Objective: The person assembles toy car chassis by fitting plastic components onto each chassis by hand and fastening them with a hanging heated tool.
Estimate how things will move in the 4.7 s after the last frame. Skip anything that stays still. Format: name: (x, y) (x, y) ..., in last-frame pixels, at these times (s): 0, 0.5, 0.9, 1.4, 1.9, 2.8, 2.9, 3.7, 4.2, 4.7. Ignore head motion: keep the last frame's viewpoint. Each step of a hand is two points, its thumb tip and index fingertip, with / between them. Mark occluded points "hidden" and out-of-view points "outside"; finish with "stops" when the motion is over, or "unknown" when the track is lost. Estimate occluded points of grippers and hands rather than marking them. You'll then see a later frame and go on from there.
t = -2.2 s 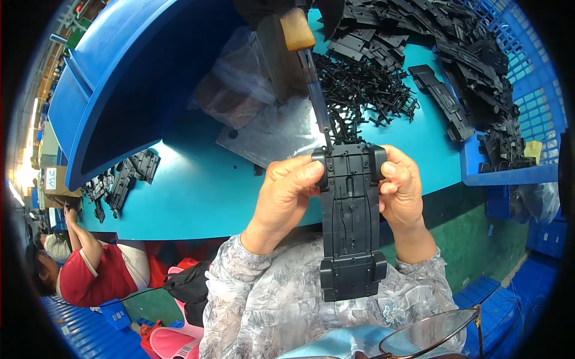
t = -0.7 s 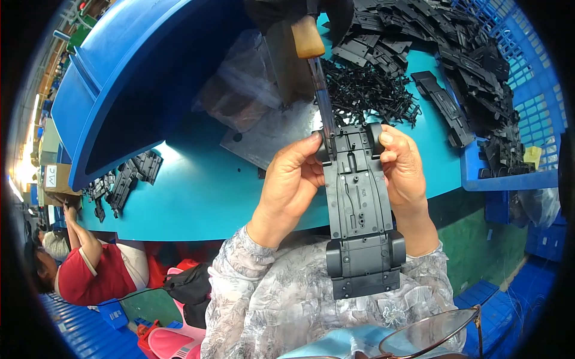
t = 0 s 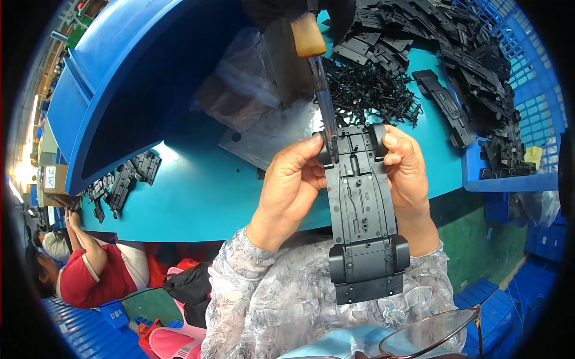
black toy car chassis: (362, 209) (362, 209) (360, 212) (301, 254) (127, 200) stops
black toy car chassis: (447, 107) (447, 107) (447, 107) (447, 107) (447, 107) (466, 102) (467, 101) (311, 214) (323, 215) (323, 217)
left hand: (314, 141)/(328, 136) (312, 142)/(328, 138) (311, 143)/(327, 139) (266, 188)/(279, 187) (96, 196)/(97, 196) (220, 214)/(227, 206) (244, 219)/(254, 210) (303, 198)/(299, 166) (317, 189)/(313, 165) (314, 190)/(312, 168)
right hand: (390, 131)/(374, 136) (389, 132)/(371, 134) (387, 133)/(375, 137) (344, 179)/(329, 182) (337, 192)/(325, 194) (473, 126)/(477, 114) (473, 147)/(482, 134) (370, 171)/(379, 152) (366, 158)/(372, 148) (366, 167)/(368, 154)

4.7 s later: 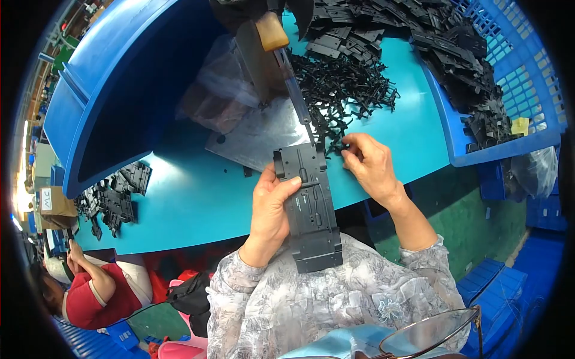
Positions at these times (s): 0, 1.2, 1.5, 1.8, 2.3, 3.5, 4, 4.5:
black toy car chassis: (310, 206) (314, 210) (314, 212) (313, 212) (314, 213) stops
small black plastic axle piece: (338, 148) (352, 146) (320, 171) (317, 176) stops
left hand: (297, 179)/(294, 160) (305, 184)/(300, 162) (308, 183)/(301, 162) (311, 184)/(302, 162) (315, 187)/(311, 163) (317, 190)/(311, 164) stops
right hand: (346, 153)/(347, 141) (370, 148)/(362, 141) (337, 167)/(326, 161) (328, 177)/(324, 166) (335, 174)/(318, 165) (318, 184)/(320, 167) (321, 185)/(322, 167) (321, 181)/(316, 169)

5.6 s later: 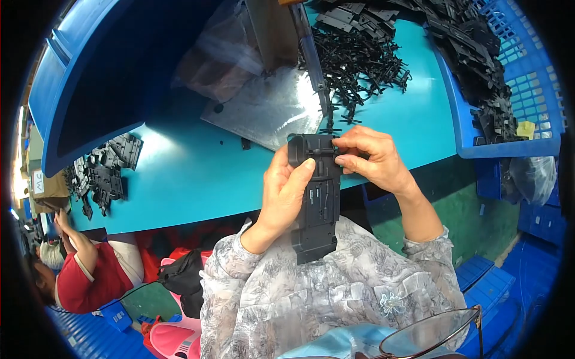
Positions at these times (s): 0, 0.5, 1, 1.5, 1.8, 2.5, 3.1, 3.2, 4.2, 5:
black toy car chassis: (315, 197) (315, 197) (315, 196) (315, 196) (315, 198) (315, 197) (319, 197) (320, 199) (339, 188) (335, 186)
left hand: (311, 162)/(310, 143) (311, 159)/(310, 141) (310, 159)/(308, 140) (310, 161)/(306, 140) (311, 162)/(307, 141) (310, 162)/(307, 141) (315, 164)/(312, 142) (316, 165)/(309, 142) (328, 148)/(315, 127) (302, 145)/(311, 132)
right hand: (340, 160)/(336, 145) (339, 157)/(337, 143) (338, 154)/(336, 141) (338, 155)/(336, 143) (339, 155)/(335, 144) (339, 155)/(335, 143) (344, 164)/(343, 147) (334, 170)/(336, 150) (361, 144)/(352, 133) (358, 130)/(337, 127)

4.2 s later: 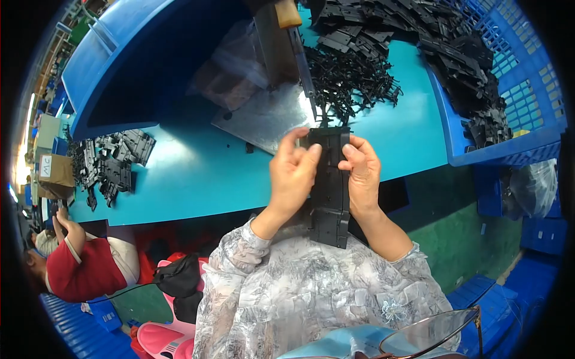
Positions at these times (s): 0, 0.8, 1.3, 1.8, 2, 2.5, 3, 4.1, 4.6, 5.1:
black toy car chassis: (330, 186) (325, 182) (317, 183) (312, 184) stops
left hand: (320, 149)/(310, 132) (297, 144)/(306, 135) (289, 139)/(301, 132) (279, 134)/(293, 125) (278, 133)/(292, 124) (279, 135)/(292, 123) (278, 136)/(290, 123) (282, 138)/(293, 122) stops
right hand: (349, 146)/(343, 139) (345, 133)/(329, 132) (341, 129)/(321, 126) (336, 125)/(316, 124) (334, 122)/(313, 120) (334, 126)/(314, 123) (335, 125)/(314, 123) (338, 128)/(315, 126) stops

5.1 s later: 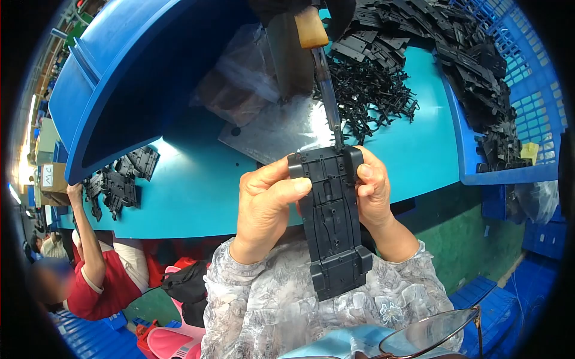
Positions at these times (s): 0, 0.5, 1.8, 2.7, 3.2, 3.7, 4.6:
black toy car chassis: (332, 223) (327, 223) (322, 198) (323, 198) (324, 195) (327, 197) (359, 215)
left hand: (303, 183)/(313, 157) (301, 175)/(312, 152) (283, 132)/(297, 128) (287, 139)/(305, 130) (290, 146)/(306, 129) (286, 136)/(305, 135) (319, 154)/(340, 157)
right hand: (359, 164)/(336, 157) (356, 165)/(337, 157) (353, 128)/(336, 132) (353, 135)/(334, 130) (355, 140)/(334, 131) (352, 131)/(337, 132) (386, 151)/(370, 151)

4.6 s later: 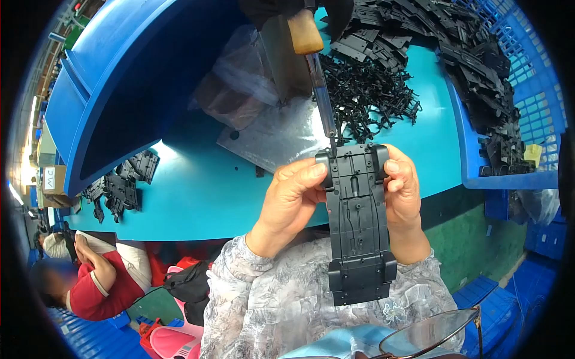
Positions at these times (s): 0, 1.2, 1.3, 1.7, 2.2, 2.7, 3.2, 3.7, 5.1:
left hand: (317, 162)/(339, 164) (320, 169)/(341, 169) (321, 170)/(342, 168) (319, 174)/(340, 166) (320, 172)/(339, 164) (320, 172)/(340, 166) (317, 173)/(339, 165) (320, 172)/(339, 165) (315, 153)/(334, 163)
right hand: (387, 158)/(370, 158) (390, 170)/(373, 161) (390, 170)/(373, 161) (388, 167)/(374, 161) (390, 160)/(374, 159) (389, 160)/(374, 160) (387, 160)/(372, 160) (389, 161)/(373, 159) (381, 151)/(366, 153)

